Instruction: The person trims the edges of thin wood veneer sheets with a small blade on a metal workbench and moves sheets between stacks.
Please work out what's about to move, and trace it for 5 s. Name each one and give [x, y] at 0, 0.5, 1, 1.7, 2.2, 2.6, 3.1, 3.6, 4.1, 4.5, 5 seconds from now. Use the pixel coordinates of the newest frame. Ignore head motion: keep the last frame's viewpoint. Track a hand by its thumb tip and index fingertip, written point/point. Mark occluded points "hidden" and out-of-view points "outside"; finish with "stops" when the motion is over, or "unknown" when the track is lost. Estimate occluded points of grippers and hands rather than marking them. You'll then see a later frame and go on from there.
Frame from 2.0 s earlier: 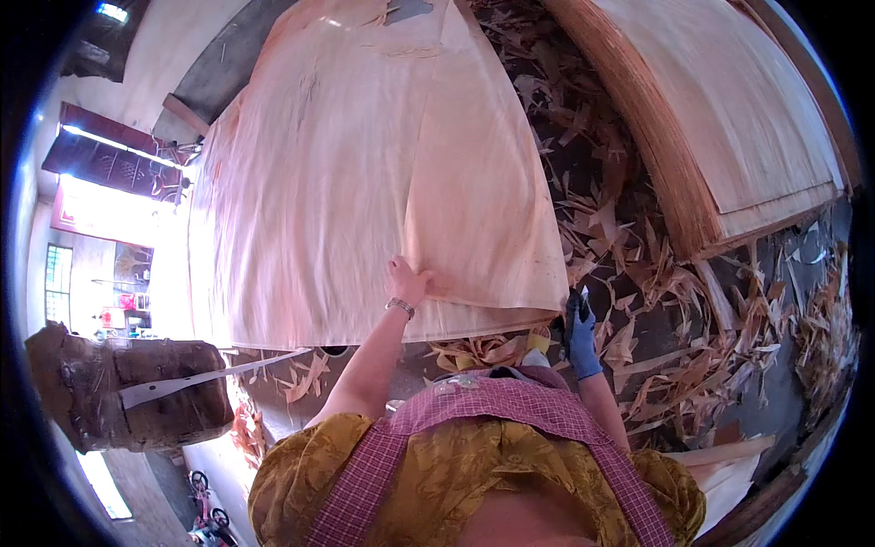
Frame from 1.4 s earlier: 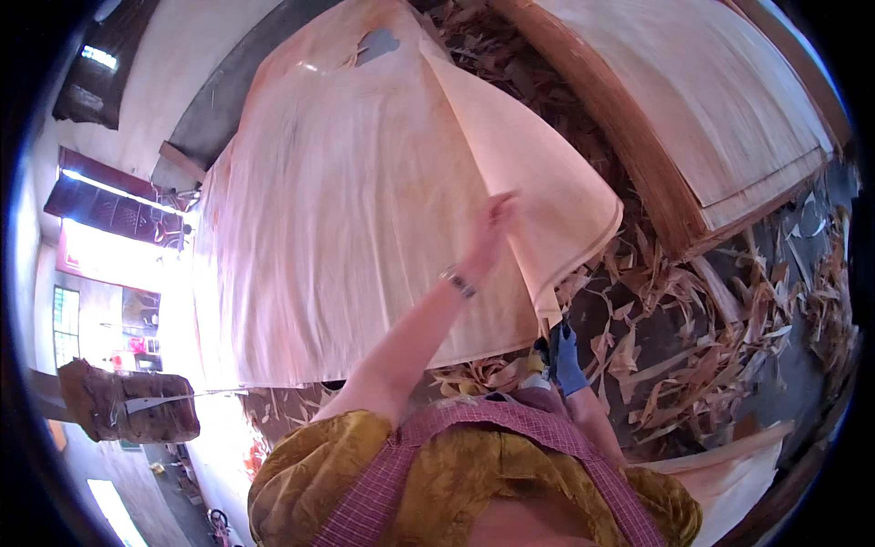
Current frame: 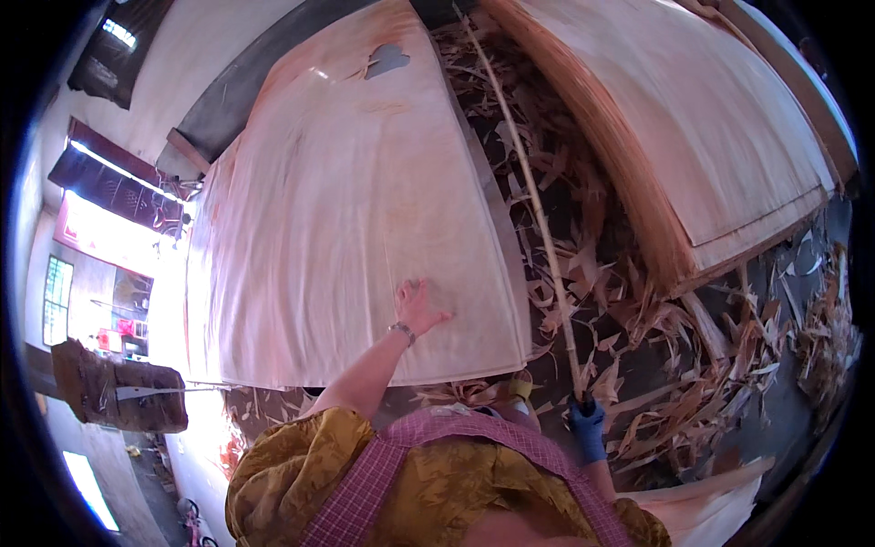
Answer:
small utility knife: [585, 403] [759, 282] [581, 506] outside outside outside [796, 231] outside outside [371, 51] [367, 107]
long thin veneer strip: [536, 205] [732, 181] hidden hidden hidden hidden hidden hidden hidden hidden hidden
medium rectangular veneer sheet: [704, 513] [704, 513] [704, 513] outside outside [756, 487] [633, 121] [440, 18] [337, 20] outside [314, 10]
small veneer scrap: hidden hidden hidden hidden hidden hidden hidden [361, 65] [361, 65] [361, 65] [374, 100]
left hand: [448, 318]/[422, 279] [449, 314]/[429, 286] [448, 309]/[431, 269] [640, 429]/[646, 418] [684, 542]/[684, 537] [778, 370]/[775, 369] [527, 65]/[527, 68] [353, 25]/[354, 31] [272, 42]/[273, 48] [288, 19]/[283, 23] [304, 47]/[302, 50]
right hand: [572, 401]/[575, 403] [758, 289]/[766, 282] [576, 500]/[588, 512] outside outside outside [785, 244]/[793, 238] [549, 2]/outside outside [374, 52]/[366, 47] [368, 105]/[366, 109]

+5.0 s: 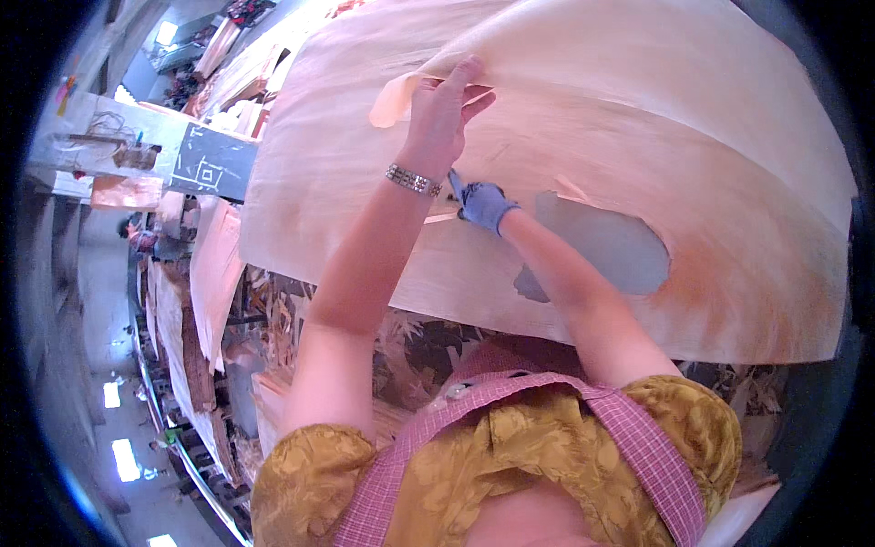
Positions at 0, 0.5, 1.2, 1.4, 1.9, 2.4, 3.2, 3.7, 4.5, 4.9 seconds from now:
small utility knife: [459, 200] [587, 179] [737, 169] [756, 254] [756, 345] [763, 333] [489, 276] [563, 322] [737, 263] [512, 222]
medium rectangular veneer sheet: [602, 55] [575, 106] [589, 171] [616, 205] [631, 248] [630, 247] [636, 240] stops
small veneer scrap: [440, 216] [740, 413] hidden hidden hidden hidden hidden hidden hidden hidden
left hand: [472, 64]/[478, 61] [505, 155]/[516, 158] [471, 256]/[482, 255] [485, 281]/[486, 281] [479, 285]/[461, 299] [473, 309]/[446, 312] [472, 274]/[463, 254] [506, 274]/[496, 249] [518, 274]/[509, 252] [531, 272]/[518, 252]
right hand: [460, 202]/[459, 198] [745, 438]/[751, 432] [725, 157]/[725, 167] [766, 228]/[764, 240] [764, 326]/[767, 325] [757, 324]/[767, 317] [503, 293]/[504, 280] [581, 338]/[575, 319] [747, 263]/[743, 264] [524, 224]/[525, 217]

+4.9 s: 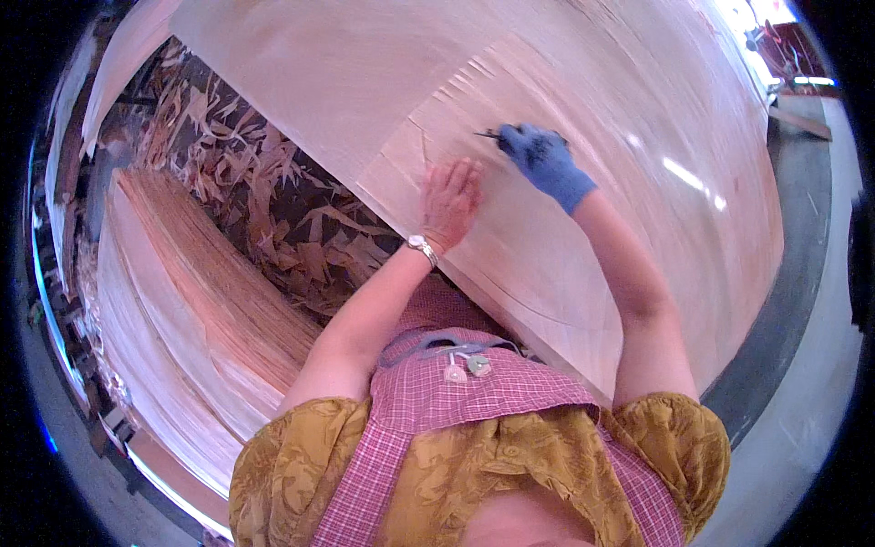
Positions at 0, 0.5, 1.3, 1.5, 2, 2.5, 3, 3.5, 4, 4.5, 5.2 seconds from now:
small utility knife: [494, 135] [465, 120] [599, 216] [604, 252] [585, 337] [628, 346] [661, 340] [773, 219] [578, 240] [577, 234] [619, 228]
medium rectangular veneer sheet: [561, 226] [561, 226] [561, 226] [561, 226] [561, 226] [581, 251] [602, 216] [659, 134] [612, 80] [595, 50] [563, 30]
oval veneer patch: hidden hidden hidden hidden [597, 280] [597, 280] [597, 280] [587, 254] [540, 239] [503, 206] hidden
left hand: [476, 193]/[478, 166] [464, 152]/[458, 95] [559, 226]/[588, 185] [560, 230]/[588, 188] [553, 225]/[583, 183] [549, 223]/[580, 184] [552, 228]/[574, 176] [585, 177]/[571, 162] [567, 130]/[569, 166] [428, 95]/[441, 77] [310, 53]/[410, 55]
right hand: [505, 146]/[509, 141] [476, 125]/[471, 120] [604, 232]/[609, 229] [606, 266]/[611, 261] [584, 355]/[591, 343] [620, 349]/[651, 331] [660, 340]/[663, 337] [766, 216]/[768, 222] [579, 240]/[586, 241] [579, 237]/[587, 236] [619, 241]/[630, 240]

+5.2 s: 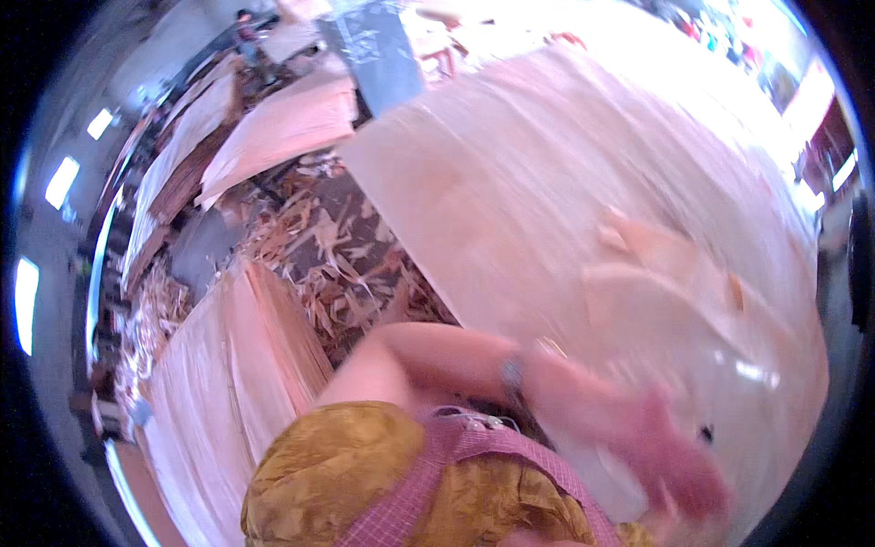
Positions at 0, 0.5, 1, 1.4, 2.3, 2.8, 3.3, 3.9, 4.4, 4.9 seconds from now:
small utility knife: [707, 433] [698, 411] [534, 157] [381, 16] [361, 53] [457, 293] [581, 412] [594, 462] [609, 503] [627, 512]
white tape strip: hidden outside outside [383, 14] [381, 130] [391, 286] [598, 387] [595, 470] [633, 506] [654, 519]
left hand: [647, 378]/[668, 371] [245, 144]/[301, 171] outside/[390, 3] [386, 28]/[387, 31] [374, 27]/[387, 31] [477, 275]/[472, 274] [612, 361]/[613, 355] [586, 378]/[600, 376] [613, 489]/[633, 489] [604, 494]/[623, 492]
right hand: [705, 444]/[714, 441] [690, 401]/[697, 395] [533, 160]/[528, 163] [381, 17]/[385, 18] [370, 55]/[375, 52] [458, 277]/[500, 280] [571, 404]/[568, 400] [591, 464]/[599, 461] [603, 500]/[602, 496] [625, 512]/[630, 511]

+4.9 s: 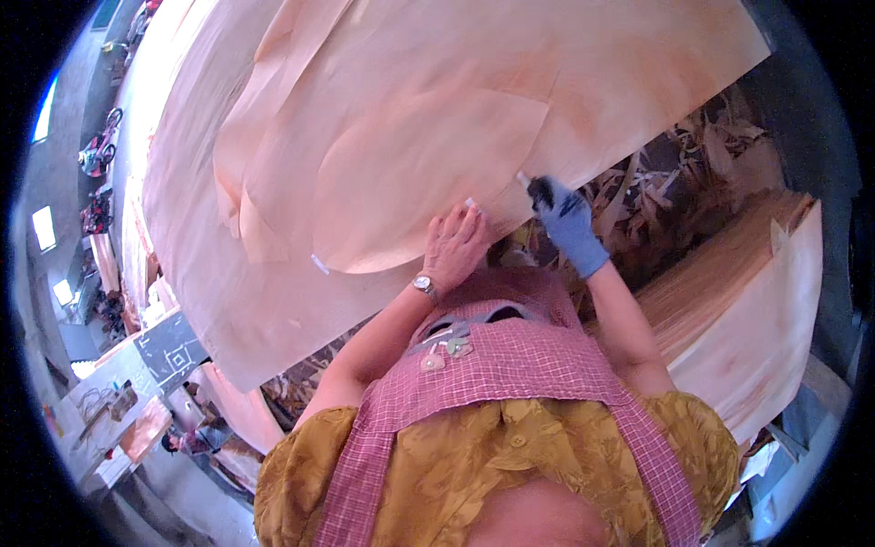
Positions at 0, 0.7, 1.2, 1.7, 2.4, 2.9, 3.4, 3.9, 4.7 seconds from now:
small utility knife: [537, 189] [600, 144] [389, 100] [408, 83] [367, 238] [373, 254] [471, 87] [581, 60] [517, 46]
large veneer sheet with a hole: [287, 164] [287, 164] [287, 164] [287, 164] [287, 164] [287, 164] [287, 164] [310, 171] [329, 248]
medium rectangular veneer sheet: [267, 96] [267, 96] [267, 96] [267, 96] [267, 96] [267, 96] [267, 96] [267, 96] [291, 73]
oval veneer patch: [424, 171] [424, 171] [424, 171] [424, 171] [424, 171] [424, 171] [424, 171] [434, 204] [465, 221]
white tape strip: [525, 181] [581, 193] [382, 125] [395, 172] [415, 242] [387, 268] hidden hidden hidden
left hand: [481, 239]/[485, 212] [555, 146]/[557, 112] [381, 150]/[367, 127] [391, 145]/[382, 128] [401, 258]/[369, 265] [397, 263]/[367, 254] [293, 247]/[266, 253] [299, 272]/[276, 276] [280, 139]/[246, 141]
right hand: [534, 194]/[540, 180] [579, 153]/[579, 156] [382, 117]/[387, 120] [411, 98]/[422, 95] [380, 248]/[377, 228] [389, 276]/[389, 272] [479, 96]/[470, 82] [580, 66]/[580, 44] [520, 51]/[518, 38]

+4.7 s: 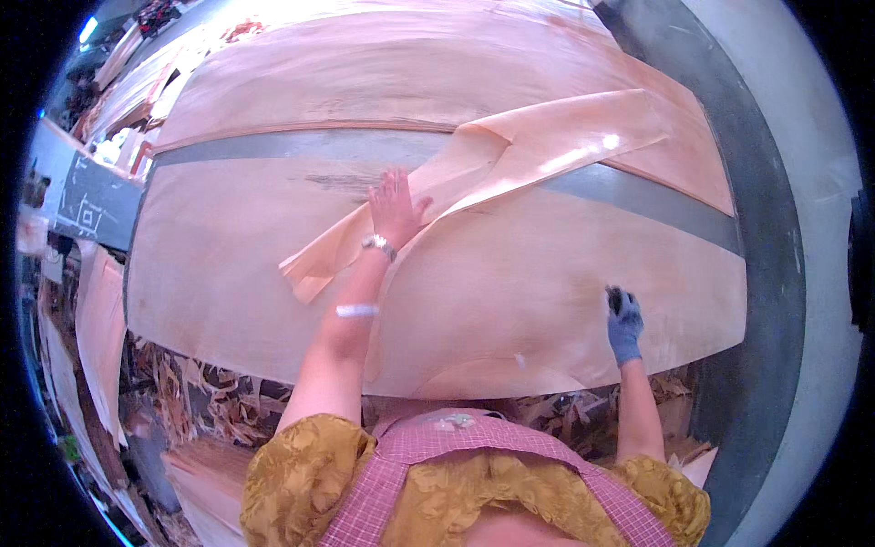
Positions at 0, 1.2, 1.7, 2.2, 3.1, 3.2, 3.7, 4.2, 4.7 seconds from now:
small utility knife: [614, 297] [637, 171] [572, 322] [535, 244] [532, 223] [532, 226] [539, 240] [539, 211] [537, 246]
medium rectangular veneer sheet: [479, 164] [496, 129] [475, 264] [455, 270] [435, 253] [434, 250] [451, 260] [445, 221] [434, 215]
left hand: [424, 201]/[399, 168] [381, 115]/[378, 111] [359, 259]/[367, 247] [356, 307]/[347, 290] [274, 348]/[268, 335] [284, 311]/[275, 298] [363, 202]/[365, 180] [321, 182]/[318, 179] [319, 171]/[316, 169]
right hand: [614, 302]/[618, 292] [651, 179]/[650, 157] [584, 335]/[586, 312] [540, 246]/[546, 230] [538, 228]/[546, 223] [536, 230]/[544, 223] [545, 239]/[551, 230] [545, 212]/[554, 203] [534, 251]/[553, 223]

